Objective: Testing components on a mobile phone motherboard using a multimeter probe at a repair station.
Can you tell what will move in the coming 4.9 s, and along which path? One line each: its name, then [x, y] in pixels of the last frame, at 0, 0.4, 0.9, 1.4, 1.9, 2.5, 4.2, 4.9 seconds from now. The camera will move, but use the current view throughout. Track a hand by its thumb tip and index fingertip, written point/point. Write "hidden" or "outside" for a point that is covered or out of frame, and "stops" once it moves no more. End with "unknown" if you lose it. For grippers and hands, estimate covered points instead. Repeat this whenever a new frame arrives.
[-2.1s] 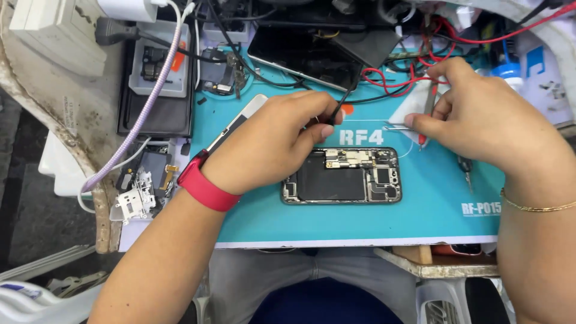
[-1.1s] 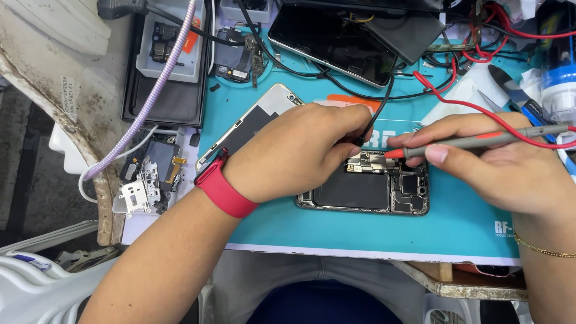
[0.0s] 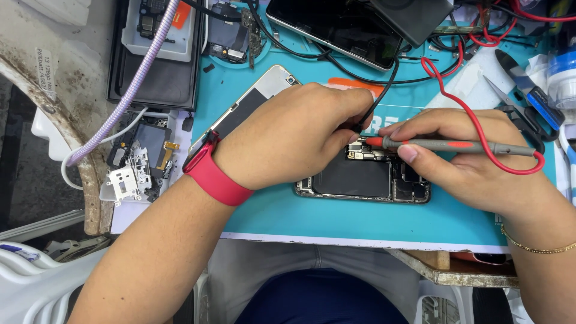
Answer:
red and gray multimeter probe: [447, 146] [446, 146] [449, 144] [444, 148] [444, 149] [444, 149] [492, 102] [489, 98]
black multimeter probe: [356, 129] [355, 128] [355, 126] [355, 126] [355, 126] [355, 126] [334, 143] [334, 143]
right hand: [400, 148]/[393, 137] [400, 145]/[394, 142] [403, 146]/[397, 134] [397, 150]/[391, 138] [397, 150]/[393, 140] [398, 152]/[393, 141] [454, 93]/[452, 96] [452, 92]/[452, 96]

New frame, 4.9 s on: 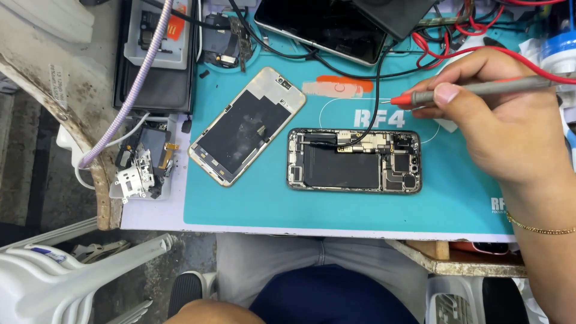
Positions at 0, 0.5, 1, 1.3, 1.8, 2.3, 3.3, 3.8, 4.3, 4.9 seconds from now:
red and gray multimeter probe: [472, 89] [473, 93] [475, 95] [495, 83] [473, 101] [456, 123] [449, 129] [478, 102] [476, 104] [474, 105]
black multimeter probe: [319, 140] [319, 140] [333, 118] [341, 105] [335, 112] [338, 122] stops
right hand: [436, 86]/[436, 89] [435, 88]/[436, 91] [438, 88]/[435, 95] [462, 74]/[461, 75] [432, 106]/[432, 99] [405, 137]/[395, 136] [399, 146]/[387, 142] [429, 120]/[429, 129] [427, 123]/[428, 132] [425, 124]/[425, 133]

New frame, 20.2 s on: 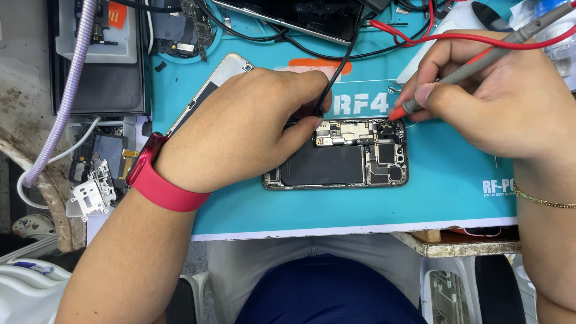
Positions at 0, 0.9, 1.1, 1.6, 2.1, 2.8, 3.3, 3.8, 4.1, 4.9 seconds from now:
red and gray multimeter probe: [477, 64] [448, 72] [435, 65] [432, 67] [440, 63] [437, 66] [441, 64] [441, 65] [464, 78] [474, 74]
right hand: [417, 89]/[422, 97] [400, 97]/[406, 100] [389, 101]/[400, 102] [389, 103]/[398, 100] [400, 89]/[405, 97] [395, 95]/[403, 100] [396, 91]/[404, 98] [394, 95]/[403, 102] [397, 112]/[413, 107] [402, 105]/[412, 107]

